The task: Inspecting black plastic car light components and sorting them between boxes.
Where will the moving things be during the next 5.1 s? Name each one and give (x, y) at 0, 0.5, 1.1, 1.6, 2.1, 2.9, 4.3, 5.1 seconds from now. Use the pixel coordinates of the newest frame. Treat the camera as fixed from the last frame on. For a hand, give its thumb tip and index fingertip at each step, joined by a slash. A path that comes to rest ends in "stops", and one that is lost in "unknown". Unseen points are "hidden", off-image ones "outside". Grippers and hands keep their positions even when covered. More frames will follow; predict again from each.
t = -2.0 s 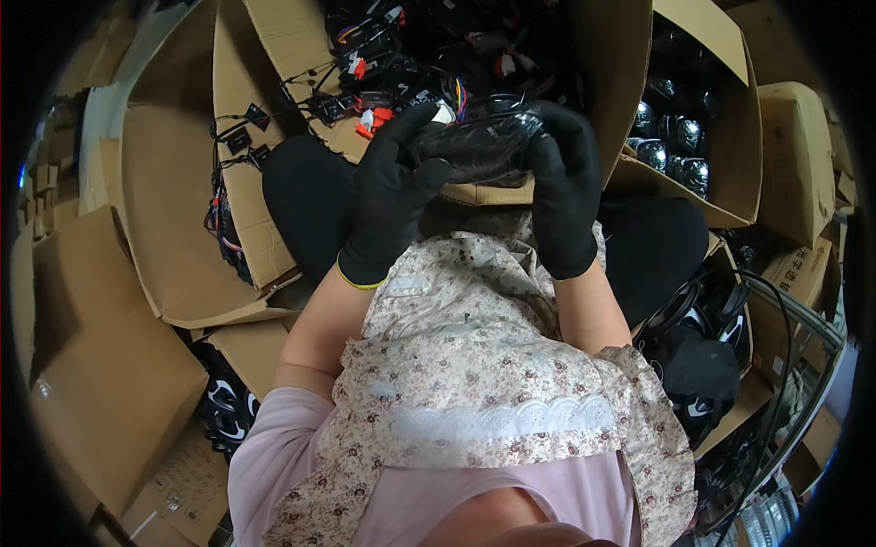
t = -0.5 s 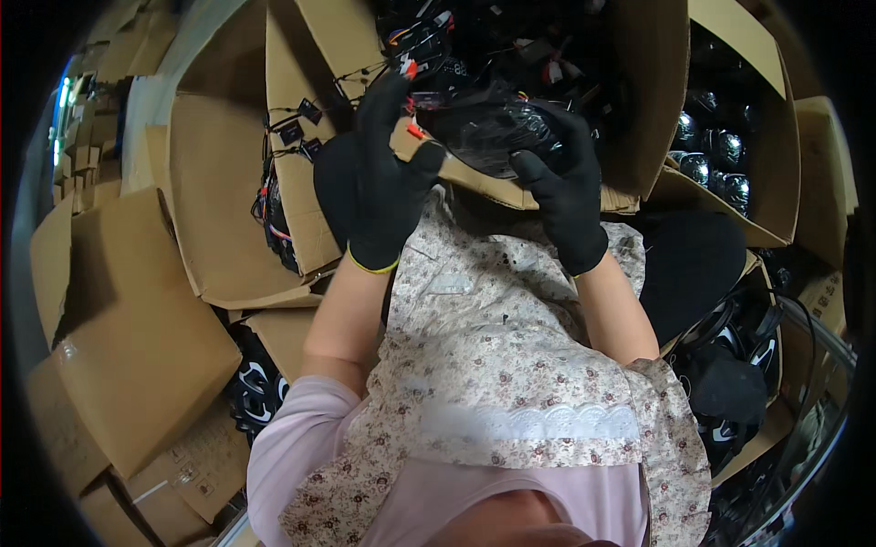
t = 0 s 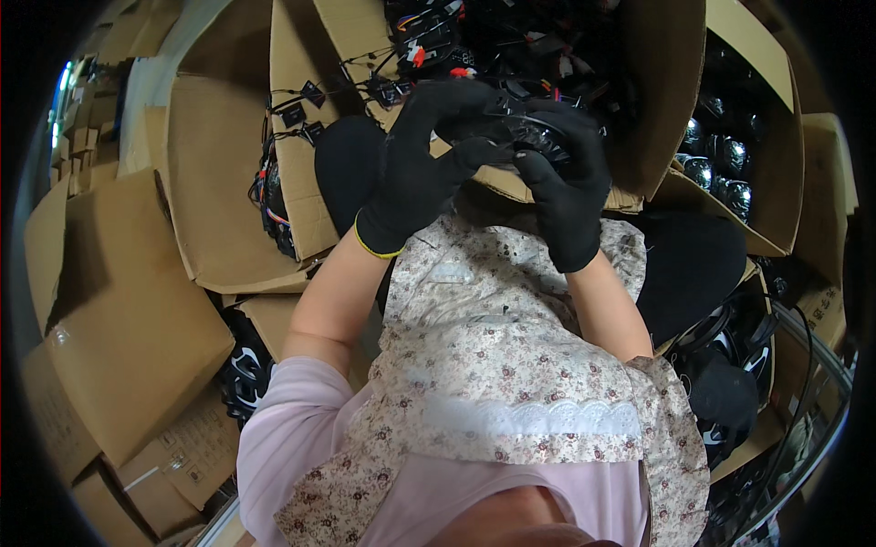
black wrapped light assembly with wires: (504, 133) (491, 146) (474, 137) (481, 159) (477, 176) (153, 176) hidden hidden
left hand: (492, 148)/(481, 95) (479, 191)/(489, 136) (476, 153)/(457, 96) (477, 160)/(459, 120) (477, 191)/(455, 145) (122, 244)/(121, 202) outside (465, 24)/(436, 13)
right hand: (519, 155)/(537, 119) (499, 187)/(510, 177) (491, 162)/(505, 108) (489, 175)/(510, 146) (483, 187)/(504, 161) (611, 121)/(623, 105) (576, 164)/(554, 127) (578, 158)/(602, 108)

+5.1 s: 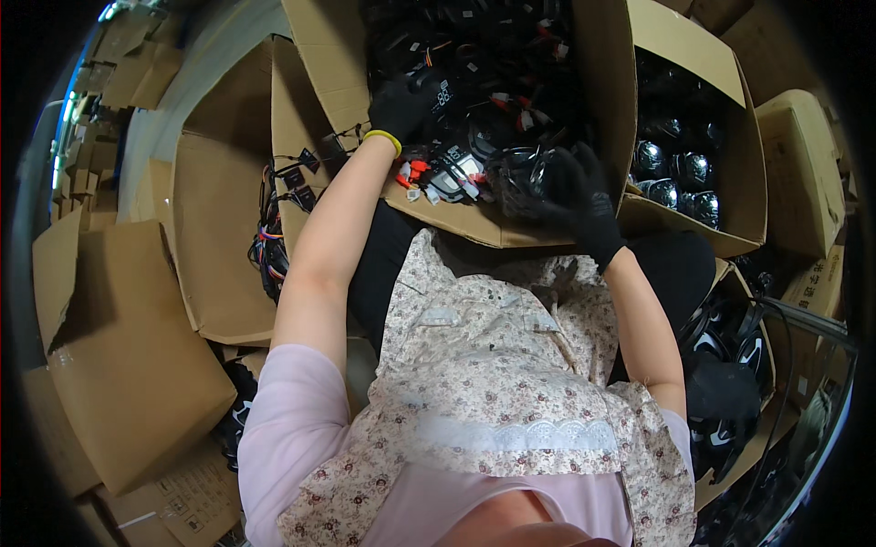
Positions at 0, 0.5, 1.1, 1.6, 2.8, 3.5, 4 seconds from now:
glossy black film-wrapped cover: (527, 181) (526, 181) (522, 184) (522, 180) (526, 168) (529, 173) (528, 151)
black digital display module with wires: (445, 98) (444, 98) (446, 81) (455, 129) (429, 114) (457, 134) (457, 134)
left hand: (439, 90)/(414, 81) (417, 118)/(424, 112) (425, 49)/(431, 37) (428, 112)/(439, 100) (392, 91)/(385, 74) (398, 13)/(378, 2) (411, 130)/(406, 107)
right hand: (545, 200)/(561, 152) (545, 198)/(555, 147) (545, 176)/(553, 149) (546, 169)/(551, 145) (526, 189)/(553, 129) (519, 209)/(540, 140) (566, 137)/(545, 96)

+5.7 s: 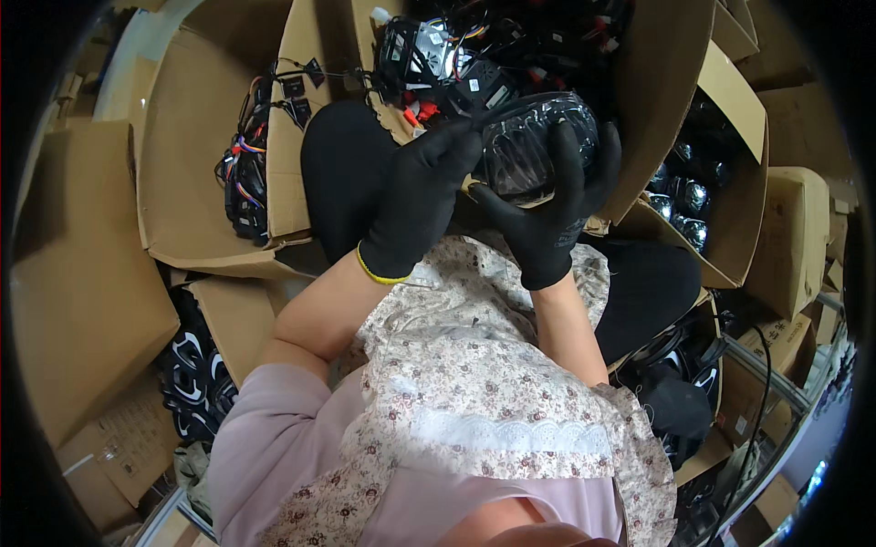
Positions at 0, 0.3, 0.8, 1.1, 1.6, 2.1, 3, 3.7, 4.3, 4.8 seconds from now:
glossy black film-wrapped cover: (534, 145) (537, 145) (530, 138) (507, 138) (502, 165) (483, 178) (470, 152) (457, 183) (454, 147) (463, 185)
black module with coloured wires: (500, 120) (516, 107) (513, 122) (499, 125) (503, 147) (487, 165) (470, 135) (463, 147) (458, 129) (465, 157)
left hand: (475, 138)/(493, 123) (497, 171)/(494, 132) (508, 165)/(496, 134) (482, 162)/(473, 128) (460, 176)/(454, 134) (452, 156)/(446, 145) (461, 168)/(465, 112) (453, 190)/(440, 159) (414, 153)/(383, 87) (432, 188)/(429, 151)
right hand: (479, 180)/(558, 121) (481, 177)/(565, 121) (476, 174)/(553, 120) (484, 178)/(560, 113) (550, 161)/(553, 132) (507, 173)/(512, 161) (489, 159)/(496, 122) (451, 206)/(478, 182) (461, 181)/(505, 123) (450, 205)/(499, 165)

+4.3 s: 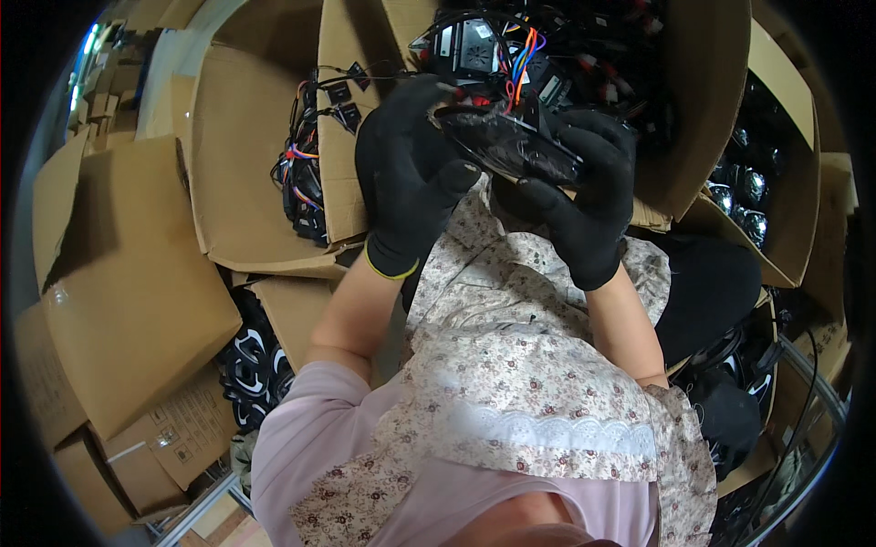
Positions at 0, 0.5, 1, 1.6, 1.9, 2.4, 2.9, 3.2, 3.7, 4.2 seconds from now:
glossy black film-wrapped cover: (511, 149) (522, 189) (516, 210) (148, 184) (272, 173) hidden hidden hidden hidden hidden
black module with coloured wires: (513, 130) (522, 160) (517, 171) (154, 183) (278, 174) hidden hidden hidden hidden hidden
black module with speaker grille and wires: (465, 46) (465, 46) (465, 46) (465, 46) (465, 46) (465, 46) (462, 46) (492, 50) (573, 49) (595, 80)
glossy black film-wrapped cover: (609, 144) (609, 144) (609, 144) (609, 144) (609, 144) (609, 144) (609, 151) (676, 129) (632, 129) (617, 148)
left hand: (469, 159)/(430, 89) (491, 192)/(485, 154) (507, 220)/(499, 183) (153, 208)/(154, 190) (256, 154)/(249, 150) (397, 35)/(438, 12) (421, 27)/(447, 9) (445, 36)/(472, 18) (582, 66)/(562, 57) (590, 100)/(580, 81)
right hand: (520, 183)/(561, 123) (510, 210)/(558, 168) (508, 227)/(552, 204) (638, 159)/(665, 128) (623, 172)/(640, 119) (601, 180)/(572, 147) (601, 177)/(601, 118) (636, 164)/(662, 99) (598, 171)/(644, 104) (590, 184)/(630, 116)

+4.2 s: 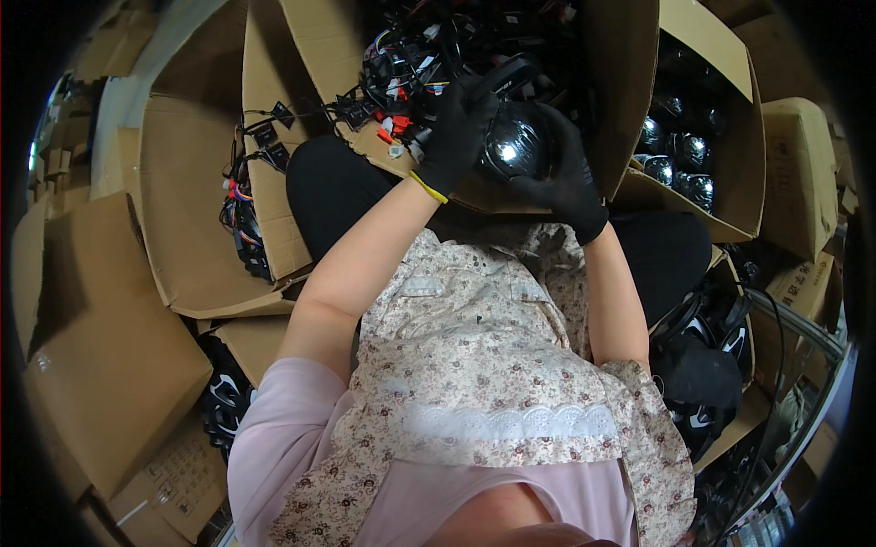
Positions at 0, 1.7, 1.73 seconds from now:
black module with speaker grille and wires: (501, 79) (508, 95) (511, 95)
left hand: (500, 100)/(490, 83) (506, 118)/(493, 87) (507, 117)/(493, 86)

